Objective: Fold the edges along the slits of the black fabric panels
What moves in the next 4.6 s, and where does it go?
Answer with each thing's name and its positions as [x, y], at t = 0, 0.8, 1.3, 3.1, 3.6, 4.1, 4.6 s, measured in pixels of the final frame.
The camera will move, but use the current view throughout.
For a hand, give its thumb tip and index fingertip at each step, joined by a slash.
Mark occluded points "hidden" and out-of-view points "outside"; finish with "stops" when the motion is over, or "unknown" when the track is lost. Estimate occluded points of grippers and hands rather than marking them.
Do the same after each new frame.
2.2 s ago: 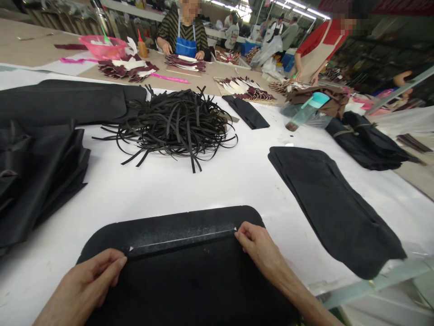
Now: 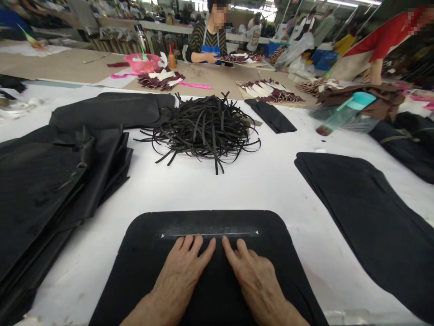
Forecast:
thin black strip: hidden [227, 267] [211, 255] [217, 229] [213, 228] stops
left hand: [194, 256]/[213, 241] [218, 267]/[227, 275] [184, 245]/[178, 267] [158, 228]/[156, 238] [158, 235]/[169, 232] [151, 252]/[181, 232] [160, 250]/[192, 228]
right hand: [250, 262]/[226, 239] [231, 245]/[223, 236] [241, 259]/[245, 270] unknown

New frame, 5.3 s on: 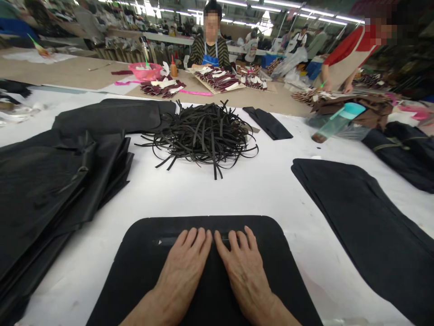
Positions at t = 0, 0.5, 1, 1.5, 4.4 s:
black fabric panel with slit: [207, 278] [207, 278] [207, 278] [201, 277] [202, 256]
left hand: [190, 252]/[205, 235] [181, 253]/[197, 236] [128, 260]/[151, 239] [185, 289]/[209, 269] unknown
right hand: [228, 251]/[216, 233] [256, 253]/[243, 235] [260, 248]/[248, 236] [218, 224]/[215, 218] [248, 248]/[243, 256]

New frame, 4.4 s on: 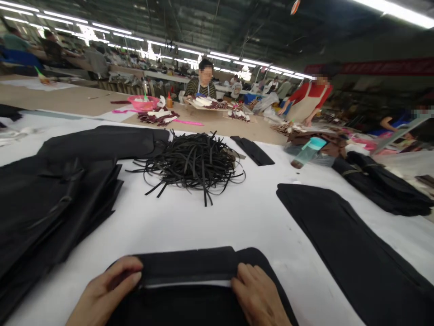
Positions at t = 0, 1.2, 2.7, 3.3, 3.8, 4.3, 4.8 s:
black fabric panel with slit: [193, 299] outside outside outside outside outside outside
right hand: [243, 285]/[238, 295] [203, 288]/[200, 297] [255, 300]/[241, 285] [246, 299]/[230, 285] [249, 304]/[232, 285] [256, 290]/[241, 280] [249, 252]/[247, 246]

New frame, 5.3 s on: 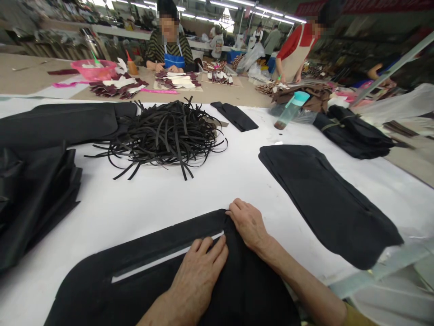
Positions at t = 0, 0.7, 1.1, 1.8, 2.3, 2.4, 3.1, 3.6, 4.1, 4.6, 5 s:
black fabric panel with slit: [173, 288] [177, 290] [175, 297] [175, 293] [165, 298] [165, 295] [169, 289] stops
left hand: [213, 268]/[228, 248] [141, 282]/[167, 258] [122, 271]/[143, 253] [80, 292]/[116, 250] [97, 279]/[122, 267] [106, 277]/[128, 266] [121, 265]/[129, 265] [115, 262]/[128, 261] [118, 258]/[126, 262] [118, 257]/[124, 263] [118, 256]/[122, 264]
right hand: [230, 210]/[231, 214] [229, 242]/[215, 234] [237, 235]/[224, 225] [248, 236]/[236, 222] [177, 253]/[176, 257] [159, 256]/[156, 261] [152, 250]/[150, 258] [165, 245]/[162, 250] [176, 238]/[175, 247] stops

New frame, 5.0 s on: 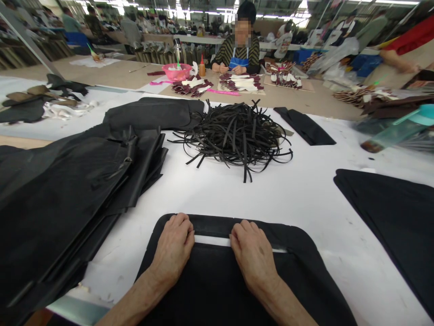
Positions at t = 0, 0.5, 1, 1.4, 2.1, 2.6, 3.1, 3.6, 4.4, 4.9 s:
black fabric panel with slit: [227, 278] [230, 280] [229, 281] [234, 286] [233, 281] [234, 280] [237, 280] [236, 273] [236, 278] [227, 280]
left hand: [190, 229]/[193, 237] [202, 245]/[224, 235] [177, 243]/[194, 233] [211, 252]/[226, 240] [214, 255]/[227, 240] [222, 256]/[241, 240] [243, 258]/[255, 241] [247, 256]/[266, 242] [245, 262]/[254, 241] [186, 279]/[204, 255]
right hand: [236, 234]/[234, 240] [237, 233]/[235, 239] [236, 235]/[235, 239] [236, 237]/[234, 239] [273, 242]/[273, 249] [278, 239]/[276, 246] [279, 239]/[274, 244] [290, 245]/[289, 244] [290, 244]/[291, 247] [249, 246]/[250, 252]

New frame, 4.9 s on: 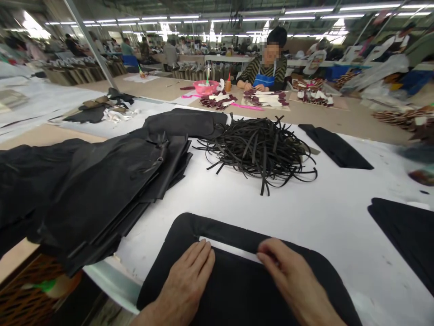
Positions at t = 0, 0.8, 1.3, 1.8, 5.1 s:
black fabric panel with slit: [237, 283] [239, 287] [244, 290] [244, 290] hidden
left hand: [200, 271]/[217, 254] [201, 271]/[212, 256] [227, 308]/[233, 252] [216, 292]/[224, 248] unknown
right hand: [262, 256]/[262, 263] [207, 223]/[209, 225] [223, 295]/[226, 249] [279, 314]/[278, 265] unknown

